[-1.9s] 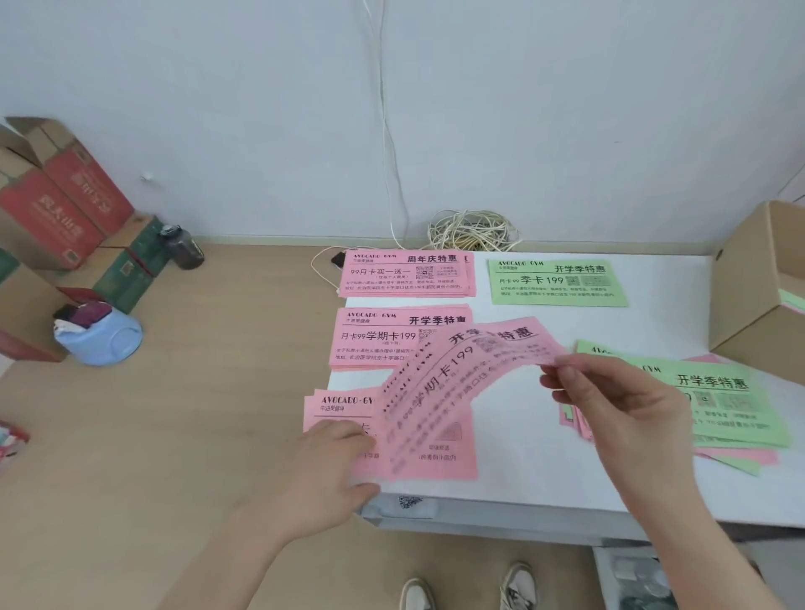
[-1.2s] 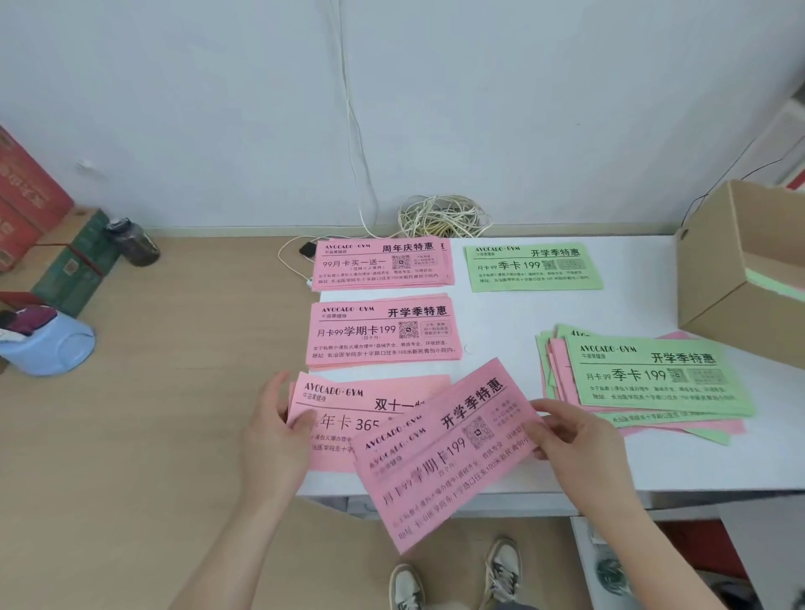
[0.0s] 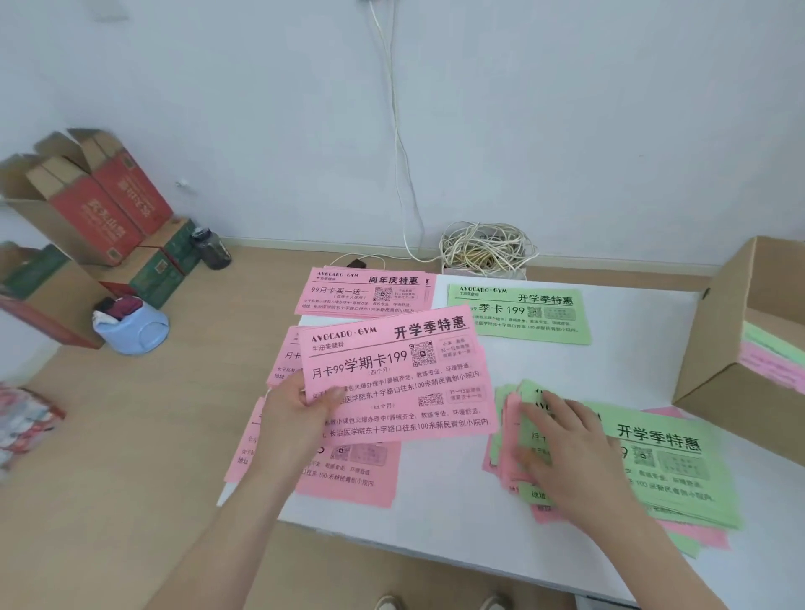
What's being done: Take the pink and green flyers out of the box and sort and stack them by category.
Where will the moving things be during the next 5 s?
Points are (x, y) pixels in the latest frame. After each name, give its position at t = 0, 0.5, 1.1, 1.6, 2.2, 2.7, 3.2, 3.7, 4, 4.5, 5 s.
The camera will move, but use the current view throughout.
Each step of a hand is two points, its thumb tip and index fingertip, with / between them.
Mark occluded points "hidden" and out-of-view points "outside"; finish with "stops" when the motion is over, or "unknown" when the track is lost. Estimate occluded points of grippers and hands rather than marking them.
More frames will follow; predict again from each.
pink semester-card 199 flyer: (392, 361) (400, 345) (269, 269) (300, 296) (338, 339) (343, 357) stops
pink semester-card 199 flyer: (402, 415) (399, 395) (393, 348) (343, 331) (341, 344) hidden hidden hidden hidden hidden hidden
bunch of green 199 flyers: (642, 459) (642, 459) (642, 459) (642, 459) (642, 459) (642, 459) (642, 459) (642, 459) (642, 459) (642, 459) (617, 451)
left hand: (339, 391)/(343, 374) (342, 365)/(344, 344) (230, 299)/(237, 298) (257, 320)/(264, 322) (295, 351)/(277, 326) (316, 373)/(303, 318) (334, 395)/(354, 325) (336, 395)/(359, 318) (335, 391)/(361, 315) (539, 445)/(549, 411) (568, 461)/(541, 455)
right hand: (519, 443)/(517, 395) (466, 377)/(463, 361) (451, 357)/(446, 359) (392, 327)/(393, 340) (410, 346)/(399, 355) (389, 358)/(413, 330) (379, 387)/(394, 344) (383, 388)/(397, 347) (389, 384)/(403, 331) (606, 478)/(641, 405) (672, 510)/(688, 437)

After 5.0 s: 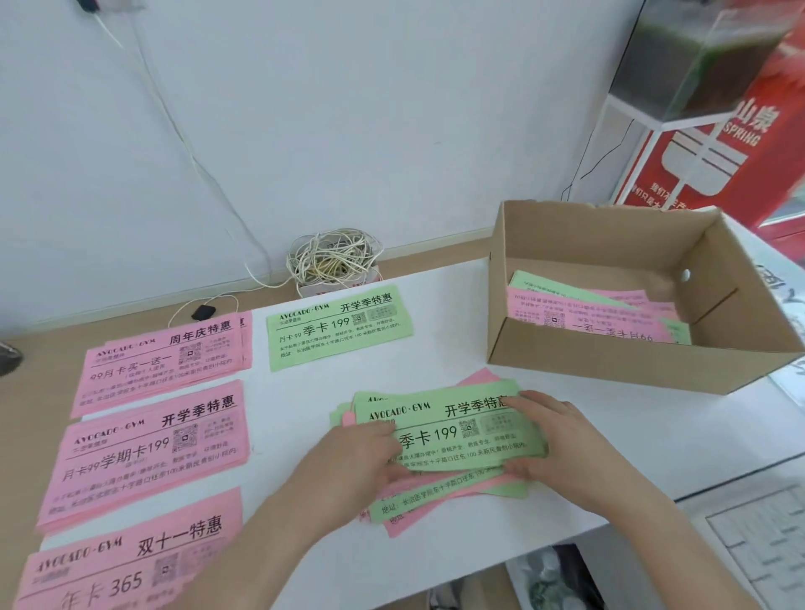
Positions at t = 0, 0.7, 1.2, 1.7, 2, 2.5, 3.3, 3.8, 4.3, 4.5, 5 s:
bunch of green 199 flyers: (450, 430) (457, 431) (454, 414) (454, 423) (457, 428) (447, 411) (415, 388) (426, 375) (448, 420) (456, 441) (458, 443)
left hand: (410, 461)/(389, 465) (445, 469)/(425, 415) (397, 420)/(390, 432) (383, 481)/(432, 433) (422, 493)/(414, 434) (380, 455)/(422, 385) (398, 445)/(400, 433) (410, 448)/(393, 381) (398, 470)/(419, 400) (411, 488)/(462, 446) (407, 474)/(432, 451)
right hand: (504, 463)/(501, 391) (527, 416)/(518, 401) (518, 399)/(521, 382) (518, 453)/(507, 401) (513, 466)/(502, 395) (507, 463)/(503, 389) (502, 375)/(498, 350) (492, 322)/(463, 346) (443, 332)/(474, 369) (444, 365)/(479, 355) (489, 387)/(483, 363)

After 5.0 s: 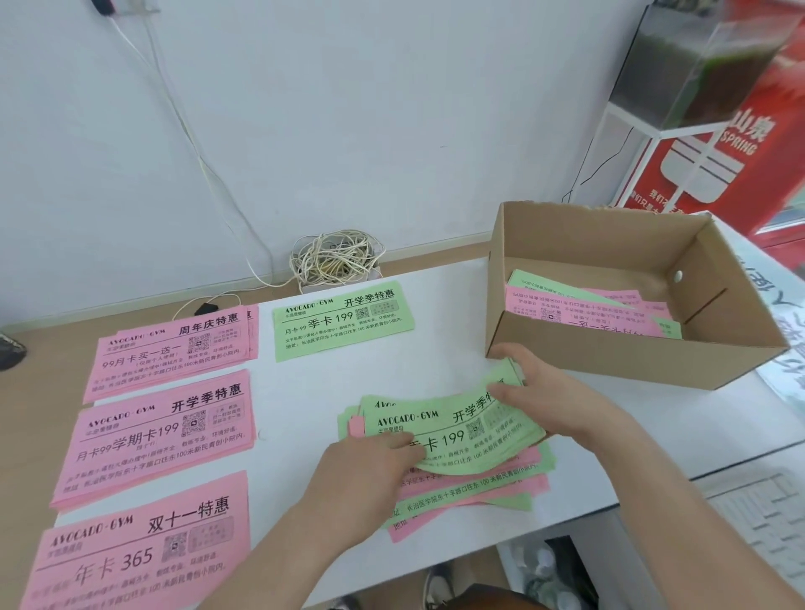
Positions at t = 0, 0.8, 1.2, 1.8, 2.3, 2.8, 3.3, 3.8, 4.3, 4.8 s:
bunch of green 199 flyers: (455, 430) (345, 316) stops
bunch of pink season-card 199 flyers: (472, 475) (472, 475) (472, 475) (501, 445) (524, 433) (514, 416) (513, 414) (518, 425) (520, 425) (516, 415)
left hand: (406, 459)/(430, 438) (283, 337)/(269, 287) (347, 353)/(341, 318) (498, 491)/(488, 402) (520, 457)/(499, 418) (487, 421)/(512, 404) (478, 407)/(522, 372) (509, 474)/(502, 420) (473, 417)/(517, 374) (475, 411)/(514, 371)
right hand: (486, 376)/(481, 355) (403, 302)/(404, 264) (436, 434)/(421, 345) (546, 472)/(543, 388) (591, 444)/(595, 394) (616, 418)/(616, 391) (611, 433)/(609, 396) (606, 429)/(595, 394) (638, 391)/(610, 387) (606, 413)/(610, 429)

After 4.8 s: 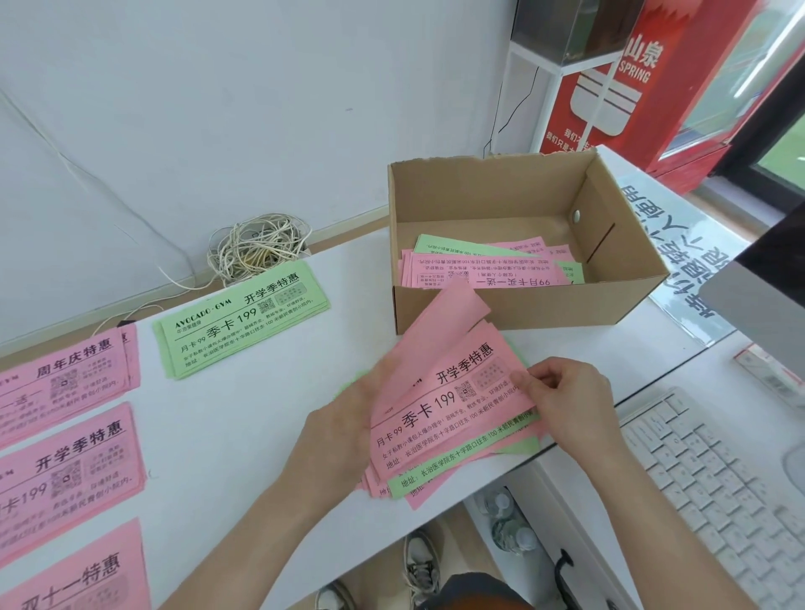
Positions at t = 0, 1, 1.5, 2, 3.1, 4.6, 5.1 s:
bunch of pink season-card 199 flyers: (443, 384) (450, 390) (441, 372) (386, 458) (251, 452) (89, 491) (78, 488)
left hand: (378, 399)/(401, 354) (425, 459)/(418, 412) (380, 417)/(375, 342) (296, 524)/(345, 471) (120, 562)/(112, 535) outside outside
right hand: (513, 371)/(517, 387) (518, 363)/(533, 395) (557, 315)/(513, 360) (444, 422)/(431, 389) (304, 409)/(287, 413) (45, 567)/(21, 445) (11, 537)/outside

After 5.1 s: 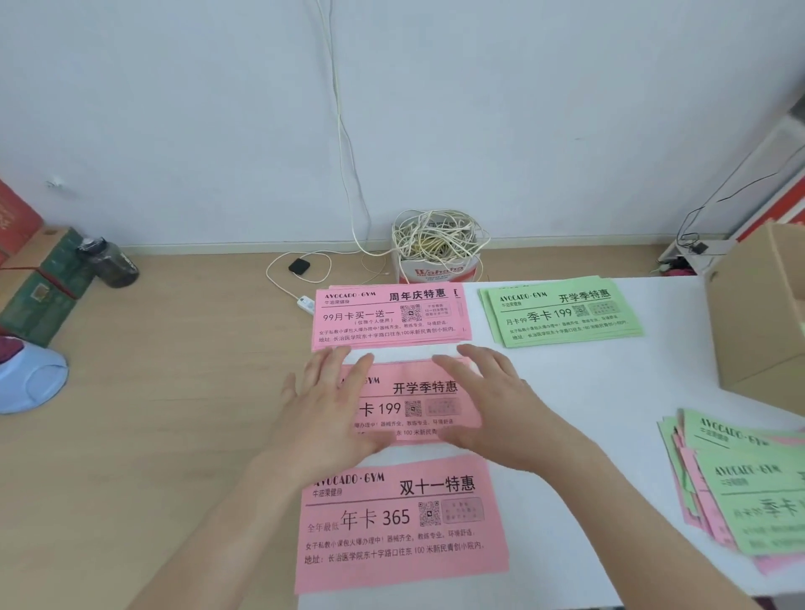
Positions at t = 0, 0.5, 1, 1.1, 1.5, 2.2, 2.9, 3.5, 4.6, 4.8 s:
bunch of pink season-card 199 flyers: (405, 402) (381, 398) stops
bunch of green 199 flyers: (757, 497) (757, 497) (722, 478) (721, 477) (729, 486) (748, 474) (772, 485) (788, 481) outside (801, 497)
left hand: (396, 429)/(366, 350) (582, 458)/(610, 451) (782, 539)/(755, 497) (759, 551)/(750, 541) (794, 518)/(769, 518) (748, 486)/outside (725, 515)/outside outside (751, 516)/outside (757, 515)/(788, 509)
right hand: (436, 429)/(433, 347) (726, 544)/(734, 439) outside/(801, 480) outside outside outside outside outside outside outside

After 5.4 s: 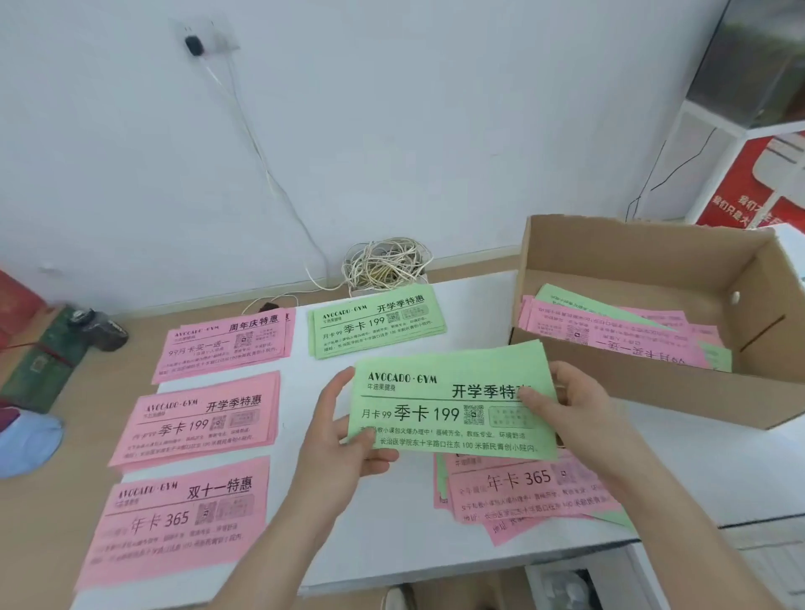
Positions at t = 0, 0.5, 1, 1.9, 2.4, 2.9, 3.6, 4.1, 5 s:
bunch of green 199 flyers: (453, 404) (369, 325) stops
pink annual-card 365 flyer: (535, 484) (535, 484) (535, 484) (526, 453) (532, 454) (530, 453) (522, 425) (532, 451) (532, 455)
left hand: (369, 428)/(359, 366) (310, 339)/(298, 308) (368, 383)/(372, 352) (506, 498)/(499, 486) (513, 491)/(492, 504) (495, 480)/(496, 475) (508, 495)/(515, 453) (515, 481)/(531, 423) (509, 495)/(490, 479)
right hand: (520, 393)/(516, 378) (446, 372)/(440, 350) (529, 504)/(495, 421) (598, 506)/(604, 437) (632, 483)/(630, 442) (616, 458)/(611, 446) (640, 468)/(635, 431) (648, 441)/(625, 450) (634, 453)/(620, 457)

